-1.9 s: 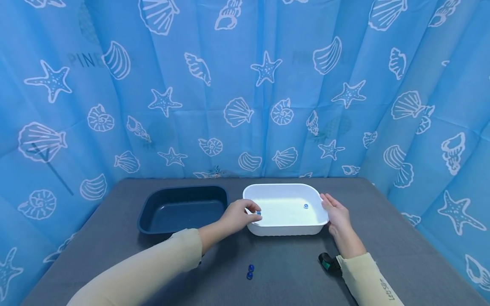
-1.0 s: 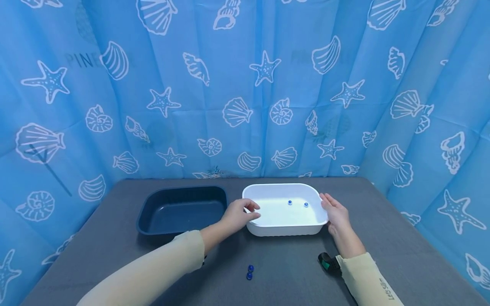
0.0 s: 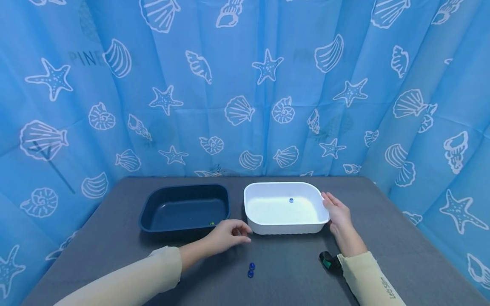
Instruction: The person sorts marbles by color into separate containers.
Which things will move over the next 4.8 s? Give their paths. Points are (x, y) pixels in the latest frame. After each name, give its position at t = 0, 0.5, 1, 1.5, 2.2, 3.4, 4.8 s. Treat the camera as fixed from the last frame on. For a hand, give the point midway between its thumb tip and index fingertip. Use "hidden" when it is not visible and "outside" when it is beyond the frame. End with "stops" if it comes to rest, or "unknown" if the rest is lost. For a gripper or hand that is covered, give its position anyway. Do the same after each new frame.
blue glass marble: (252, 266) (252, 266) (252, 266) (251, 265) (251, 266) (249, 253) (257, 220)
left hand: (256, 237) (258, 255) (259, 263) (260, 266) (258, 267) (256, 255) (265, 223)

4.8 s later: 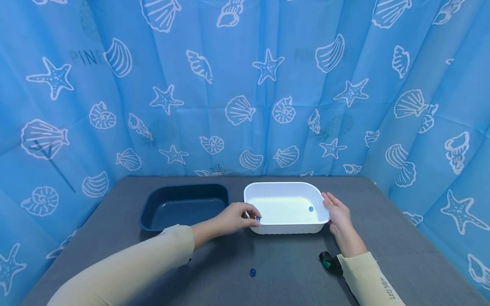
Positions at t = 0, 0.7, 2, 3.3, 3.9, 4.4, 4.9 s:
blue glass marble: (257, 219) (260, 209) hidden hidden hidden hidden hidden
blue glass marble: (253, 272) (253, 272) (253, 272) (253, 272) (254, 271) (252, 268) (254, 254)
left hand: (265, 222) (267, 210) (258, 238) (259, 271) (258, 272) (259, 268) (259, 256)

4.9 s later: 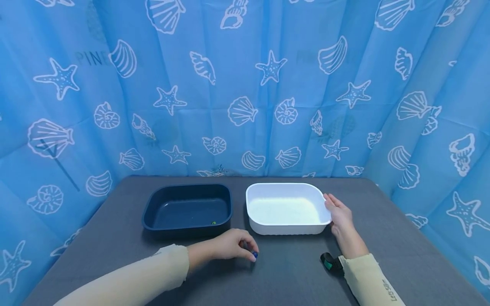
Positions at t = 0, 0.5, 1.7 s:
blue glass marble: (256, 254) (257, 242) hidden
left hand: (261, 256) (263, 244) unknown

